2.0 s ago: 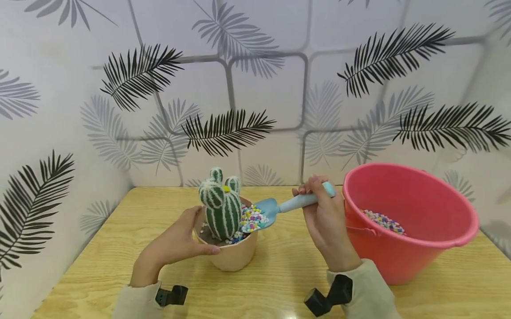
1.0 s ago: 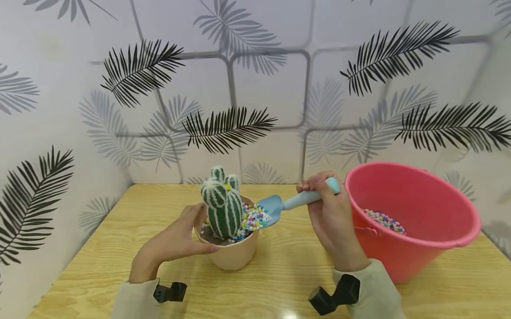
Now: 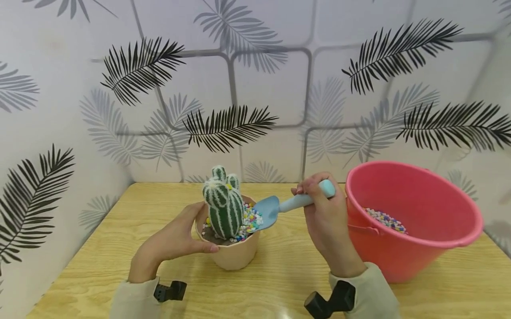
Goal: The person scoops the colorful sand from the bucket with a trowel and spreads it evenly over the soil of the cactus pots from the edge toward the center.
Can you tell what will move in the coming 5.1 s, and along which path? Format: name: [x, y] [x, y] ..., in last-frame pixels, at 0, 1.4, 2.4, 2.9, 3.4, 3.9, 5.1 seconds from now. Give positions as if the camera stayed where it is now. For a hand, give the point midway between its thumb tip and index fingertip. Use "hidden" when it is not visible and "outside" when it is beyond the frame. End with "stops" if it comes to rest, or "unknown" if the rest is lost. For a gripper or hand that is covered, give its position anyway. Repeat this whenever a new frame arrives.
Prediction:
light blue trowel: [286, 205] [291, 204] [290, 200] [286, 197] [291, 196] [301, 190] [384, 184]
left hand: [217, 222] [225, 216] [224, 217] [226, 216] [224, 216] [219, 216] [244, 228]
right hand: [304, 181] [309, 179] [305, 172] [301, 172] [309, 171] [330, 162] [427, 157]

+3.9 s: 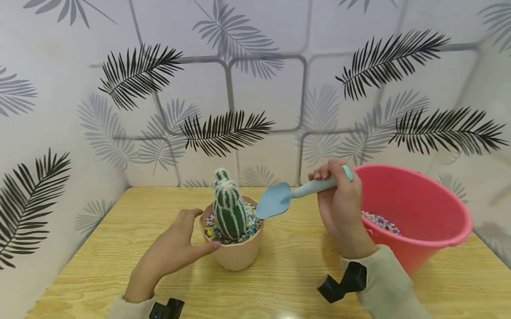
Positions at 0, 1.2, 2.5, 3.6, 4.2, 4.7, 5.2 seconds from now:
light blue trowel: [298, 192] [377, 186] [441, 193] [435, 205] [422, 215] [404, 219] [401, 217]
left hand: [216, 219] [242, 230] [301, 209] [340, 199] [352, 198] stops
right hand: [325, 165] [418, 160] [475, 165] [417, 174] [394, 186] [375, 198] [393, 180]

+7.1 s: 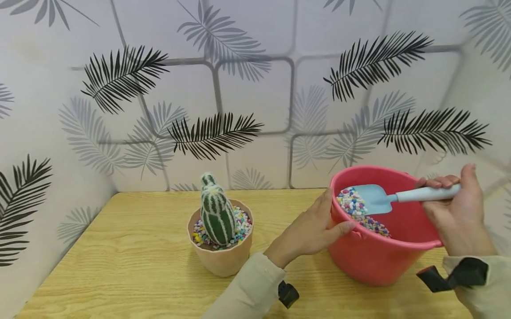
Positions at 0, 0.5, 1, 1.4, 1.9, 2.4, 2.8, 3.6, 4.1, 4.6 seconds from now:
light blue trowel: [399, 197] [403, 192] [399, 192] [396, 192] [383, 196] [361, 198] [341, 200] [316, 199] [303, 200] [296, 201]
left hand: [340, 199] [340, 198] [336, 199] [323, 200] [311, 202] [295, 207] [284, 210] [263, 224] [246, 232] [225, 232]
right hand: [447, 172] [458, 174] unknown

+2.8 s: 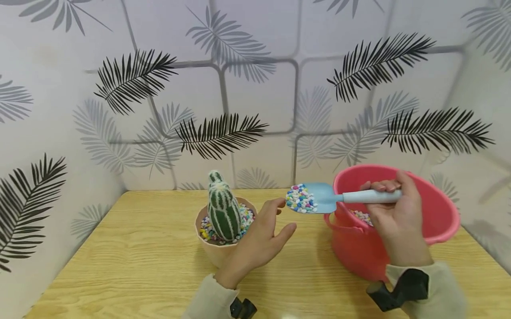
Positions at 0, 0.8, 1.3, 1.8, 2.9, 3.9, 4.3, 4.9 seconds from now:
light blue trowel: [344, 198] [320, 196] [307, 197] [300, 199] [288, 216] [287, 217] [285, 215] [278, 208]
left hand: [289, 207] [268, 220] [252, 228] [231, 228] [217, 215] [221, 216] [216, 216] [215, 216]
right hand: [387, 176] [361, 173] [346, 174] [340, 174] [327, 188] [323, 189] [319, 186] [307, 177]

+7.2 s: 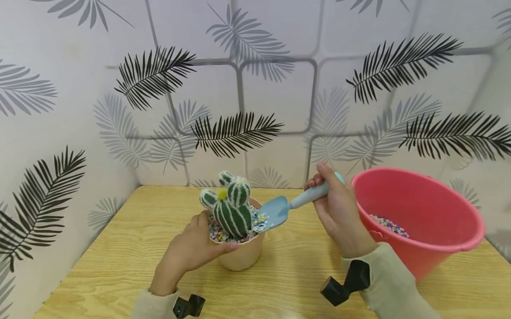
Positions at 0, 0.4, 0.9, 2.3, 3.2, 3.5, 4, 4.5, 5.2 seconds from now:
light blue trowel: [293, 204] [297, 198] [289, 198] [332, 186] [384, 188] [400, 187] [429, 186] [433, 192] [424, 203]
left hand: [227, 221] [225, 220] [225, 219] [226, 222] [245, 235] [259, 231] [281, 219] [296, 207] [318, 197]
right hand: [316, 169] [316, 164] [306, 164] [354, 151] [418, 153] [440, 153] [474, 154] [471, 159] [435, 164]

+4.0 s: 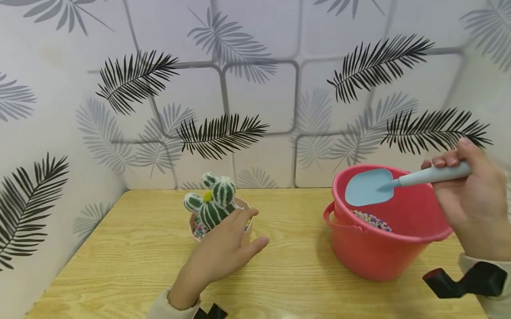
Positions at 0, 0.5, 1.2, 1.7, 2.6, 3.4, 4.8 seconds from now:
light blue trowel: [402, 181] [408, 187] [400, 197] [412, 203] [403, 216] [380, 210] [379, 211]
left hand: [265, 218] [280, 206] [301, 196] [323, 189] [345, 195] stops
right hand: [441, 150] [441, 155] [409, 160] [403, 169] [374, 190] [366, 182] [381, 179]

